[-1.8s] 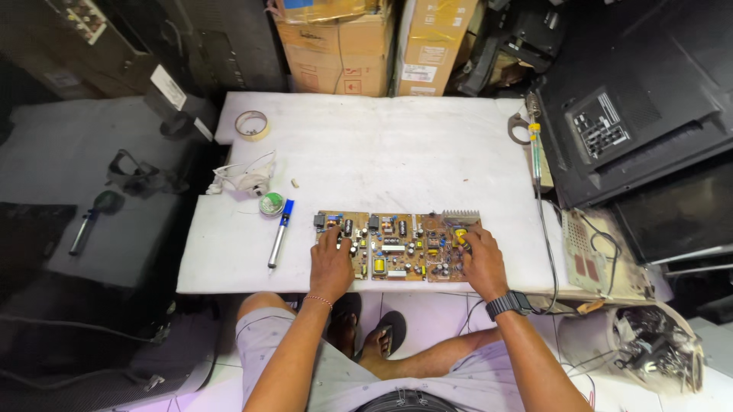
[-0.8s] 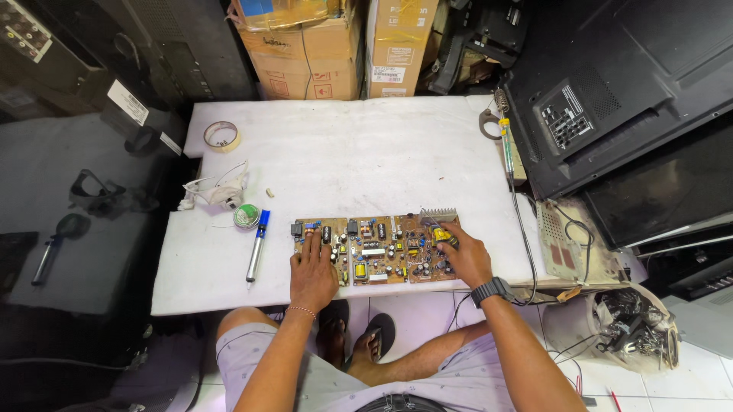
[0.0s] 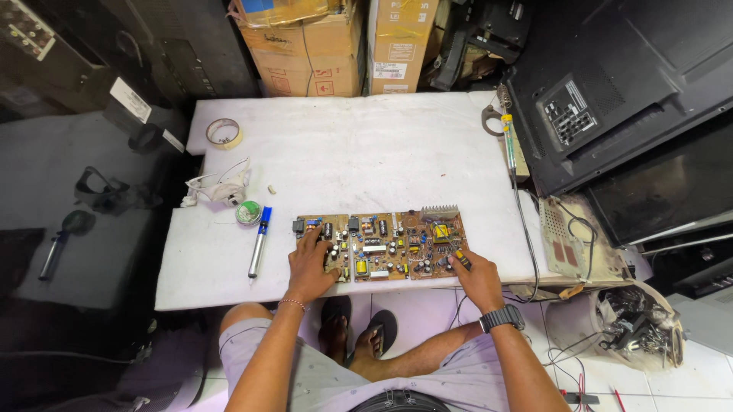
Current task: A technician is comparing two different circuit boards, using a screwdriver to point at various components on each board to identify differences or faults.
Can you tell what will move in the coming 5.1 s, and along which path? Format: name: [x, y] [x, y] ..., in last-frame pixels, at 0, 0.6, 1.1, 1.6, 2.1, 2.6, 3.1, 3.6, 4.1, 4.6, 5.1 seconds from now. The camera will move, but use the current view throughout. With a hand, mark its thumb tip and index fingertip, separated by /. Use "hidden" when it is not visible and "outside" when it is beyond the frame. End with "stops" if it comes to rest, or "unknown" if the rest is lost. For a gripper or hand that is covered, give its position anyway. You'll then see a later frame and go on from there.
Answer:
yellow and black screwdriver: [456, 251] [464, 252] [465, 251] [457, 249] [467, 249] [466, 241] stops
left hand: [338, 273]/[332, 249] [332, 263]/[332, 248] [334, 257]/[334, 249] [335, 259]/[332, 254] [336, 259]/[332, 253] [334, 261]/[335, 245] [334, 260]/[336, 245] [334, 262]/[334, 250] [334, 262]/[332, 248] stops
right hand: [453, 260]/[453, 258] [454, 259]/[455, 257] [461, 259]/[461, 259] [454, 260]/[460, 259] [458, 256]/[459, 254] [461, 251]/[460, 248] stops

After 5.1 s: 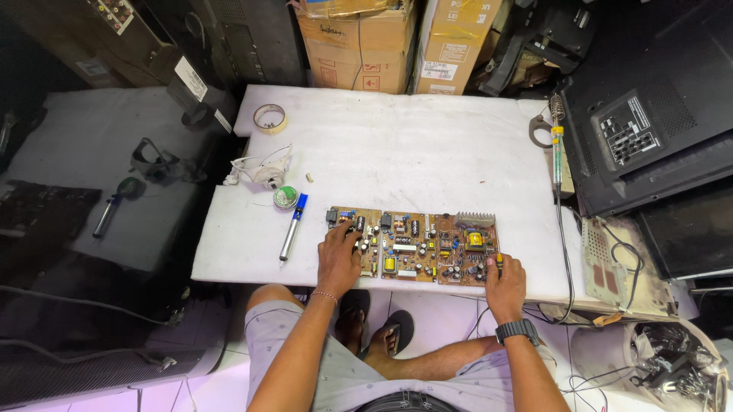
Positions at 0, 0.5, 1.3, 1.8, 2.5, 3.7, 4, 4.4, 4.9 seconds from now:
yellow and black screwdriver: [498, 250] [499, 250] [498, 248] [499, 249] [498, 248] [457, 215] [455, 191] [427, 186] [409, 184]
left hand: [357, 254]/[360, 240] [356, 254]/[361, 238] [364, 254]/[366, 235] [391, 238]/[390, 234] [388, 237]/[387, 238] [374, 247]/[368, 226] stops
right hand: [491, 258]/[493, 259] [491, 258]/[493, 259] [491, 257]/[493, 259] [491, 258]/[493, 259] [491, 257]/[493, 259] [466, 232]/[456, 223] [457, 222]/[450, 204] [433, 217]/[424, 198] [426, 219]/[415, 194]

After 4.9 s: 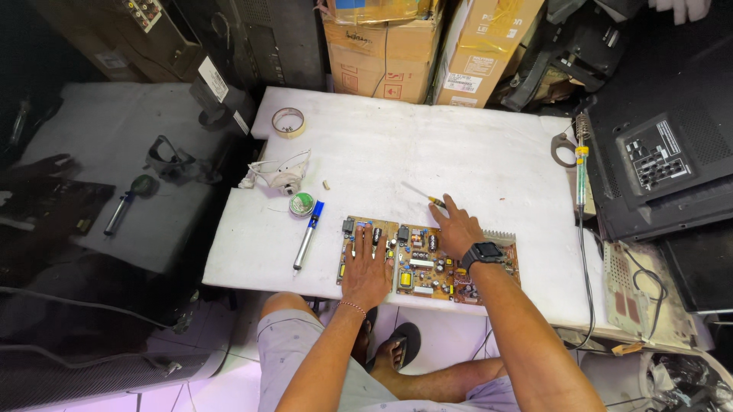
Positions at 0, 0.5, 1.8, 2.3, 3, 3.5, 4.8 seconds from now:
left hand: [390, 260]/[384, 237] [391, 260]/[384, 237] [383, 275]/[383, 259] [394, 289]/[388, 255] stops
right hand: [444, 234]/[433, 208] [467, 256]/[464, 243] [478, 280]/[474, 272] [456, 267]/[454, 265] [446, 260]/[447, 257] [444, 262]/[439, 259] [441, 270]/[439, 267]

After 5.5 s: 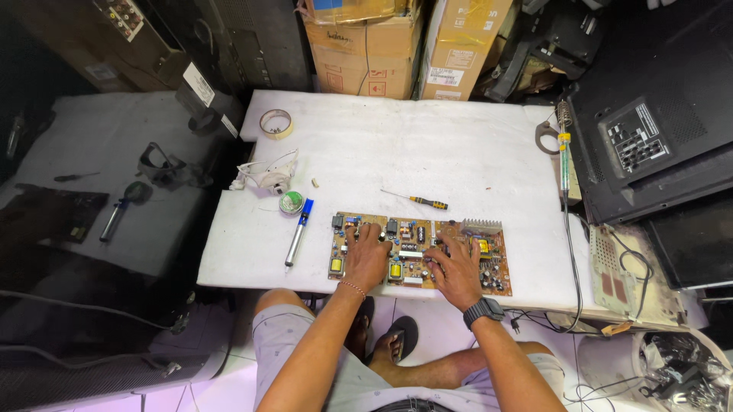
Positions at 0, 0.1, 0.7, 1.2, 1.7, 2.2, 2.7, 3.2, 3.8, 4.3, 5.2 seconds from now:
yellow and black screwdriver: [416, 199] [416, 199] [420, 200] [422, 203] [423, 220] [426, 263] [457, 251] [469, 237] [453, 257] [467, 260] [466, 269]
tan circuit board with white heatsinks: [411, 252] [411, 252] [411, 252] [411, 252] [411, 252] [411, 252] [411, 252] [411, 252] [411, 252] [412, 247] [437, 245]
left hand: [386, 254]/[387, 254] [386, 253]/[387, 254] [419, 228]/[422, 216] [422, 221]/[422, 214] [408, 228]/[424, 221] [414, 263]/[423, 259] [404, 267]/[406, 252] [402, 272]/[406, 251] [433, 281]/[405, 260] [421, 268]/[413, 262] [397, 257]/[384, 237]
right hand: [430, 260]/[427, 256] [430, 260]/[427, 256] [430, 260]/[428, 254] [431, 259]/[427, 255] [431, 259]/[428, 255] [429, 275]/[429, 262] [471, 265]/[470, 253] [485, 259]/[486, 251] [465, 273]/[468, 265] [483, 287]/[482, 276] [470, 267]/[480, 256]

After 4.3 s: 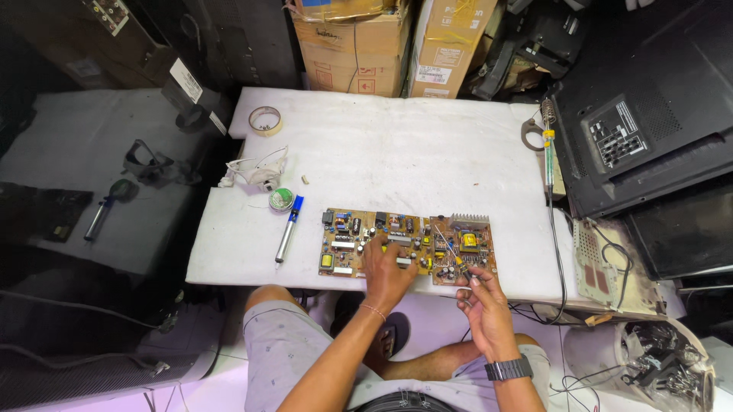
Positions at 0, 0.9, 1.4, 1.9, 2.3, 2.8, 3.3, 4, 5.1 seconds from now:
yellow and black screwdriver: [456, 255] [456, 264] [451, 283] [457, 294] [438, 294] [436, 279] [437, 259] stops
tan circuit board with white heatsinks: [402, 243] [427, 240] [423, 253] [427, 257] [422, 255] stops
left hand: [412, 264]/[403, 258] [387, 253]/[374, 233] [397, 280]/[393, 251] [394, 274]/[400, 242] [388, 274]/[395, 243] [394, 277]/[383, 234] [398, 276]/[390, 231] stops
right hand: [472, 281]/[471, 270] [459, 262]/[469, 251] [439, 279]/[449, 274] [446, 294]/[448, 279] [433, 302]/[431, 284] [442, 295]/[439, 280] [445, 273]/[435, 257] [447, 265]/[434, 259] [441, 259]/[438, 259]

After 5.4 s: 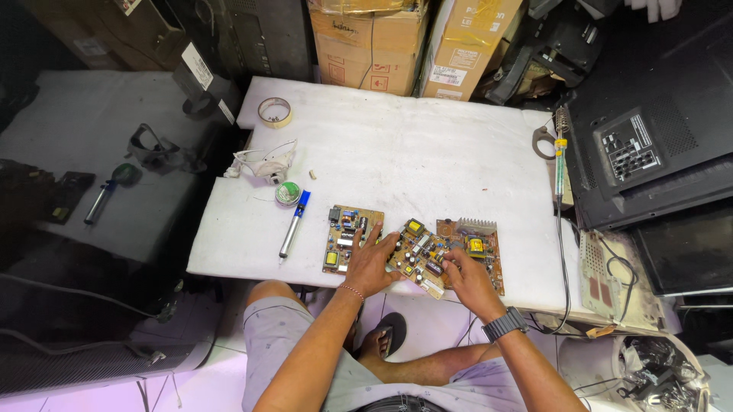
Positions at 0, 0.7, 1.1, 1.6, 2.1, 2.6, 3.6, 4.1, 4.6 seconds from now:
left hand: [406, 277]/[398, 234] [405, 276]/[397, 234] [405, 277]/[398, 233] [405, 278]/[398, 233] [405, 277]/[398, 234] [405, 277]/[398, 233] [405, 278]/[398, 234] [403, 277]/[397, 234] [396, 251]/[394, 235]

